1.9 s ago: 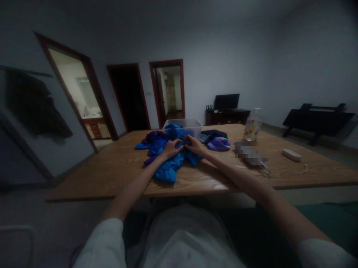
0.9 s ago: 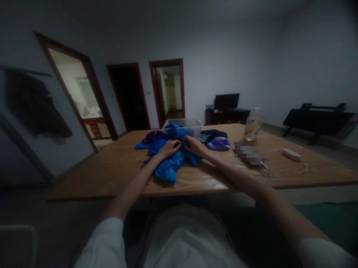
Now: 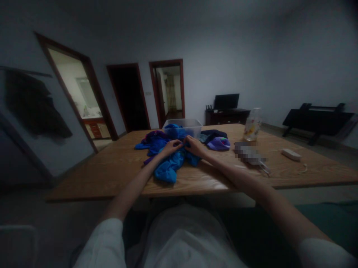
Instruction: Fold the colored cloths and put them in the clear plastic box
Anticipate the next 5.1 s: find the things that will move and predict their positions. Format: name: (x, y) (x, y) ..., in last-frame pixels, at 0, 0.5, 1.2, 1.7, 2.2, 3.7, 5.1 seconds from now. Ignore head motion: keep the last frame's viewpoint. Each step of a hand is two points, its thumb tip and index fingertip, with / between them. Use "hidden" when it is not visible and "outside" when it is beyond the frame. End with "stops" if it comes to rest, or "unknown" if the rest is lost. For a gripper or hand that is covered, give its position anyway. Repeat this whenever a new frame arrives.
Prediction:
left hand: (183, 145)/(183, 145) (181, 146)/(181, 143) (181, 146)/(181, 143) (182, 147)/(181, 144) (180, 144)/(181, 141) (181, 142)/(180, 140) (174, 138)/(174, 133)
right hand: (186, 145)/(184, 143) (185, 146)/(184, 142) (185, 146)/(184, 142) (185, 146)/(184, 142) (186, 144)/(185, 139) (186, 144)/(186, 142) (189, 137)/(188, 133)

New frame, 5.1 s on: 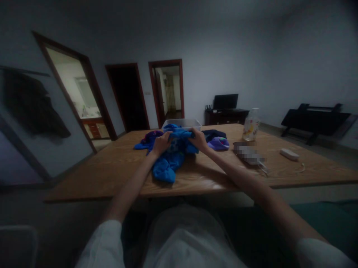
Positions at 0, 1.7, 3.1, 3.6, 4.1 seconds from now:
left hand: (174, 138)/(174, 133) (174, 141)/(174, 141) unknown
right hand: (188, 137)/(187, 133) (182, 145)/(182, 135) (186, 144)/(186, 139) (189, 138)/(188, 138) (194, 132)/(187, 138)

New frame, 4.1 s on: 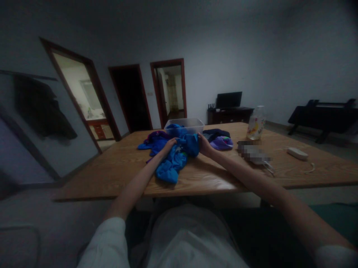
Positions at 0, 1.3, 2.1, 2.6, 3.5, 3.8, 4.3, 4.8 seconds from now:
left hand: (178, 142)/(181, 140) (192, 150)/(191, 140) (186, 144)/(189, 143) (184, 143)/(183, 139) (186, 150)/(185, 139) (186, 147)/(187, 142) (185, 145)/(183, 138) (180, 144)/(180, 136)
right hand: (197, 132)/(190, 138) (188, 142)/(191, 139) (190, 148)/(188, 146) (189, 143)/(187, 141) (189, 146)/(189, 140) (193, 146)/(188, 140) (192, 139)/(192, 137) (190, 143)/(187, 139)

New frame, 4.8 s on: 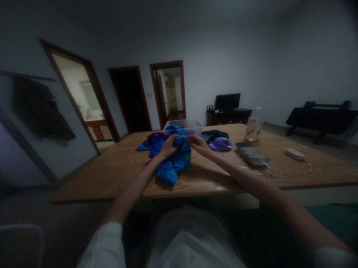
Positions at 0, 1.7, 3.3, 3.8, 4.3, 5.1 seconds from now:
left hand: (180, 145)/(180, 137) (185, 147)/(187, 145) (175, 152)/(180, 145) (177, 149)/(180, 146) (179, 149)/(177, 142) (182, 151)/(180, 149)
right hand: (189, 144)/(186, 140) (193, 148)/(184, 140) (191, 149)/(186, 141) (189, 151)/(184, 142) (187, 154)/(187, 147) (190, 152)/(187, 146)

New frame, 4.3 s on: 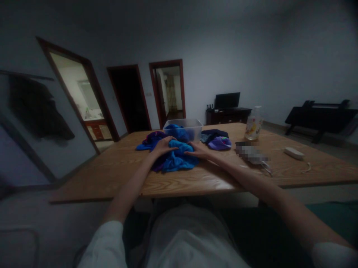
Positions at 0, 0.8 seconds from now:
left hand: (178, 148)/(177, 141) (181, 151)/(180, 149)

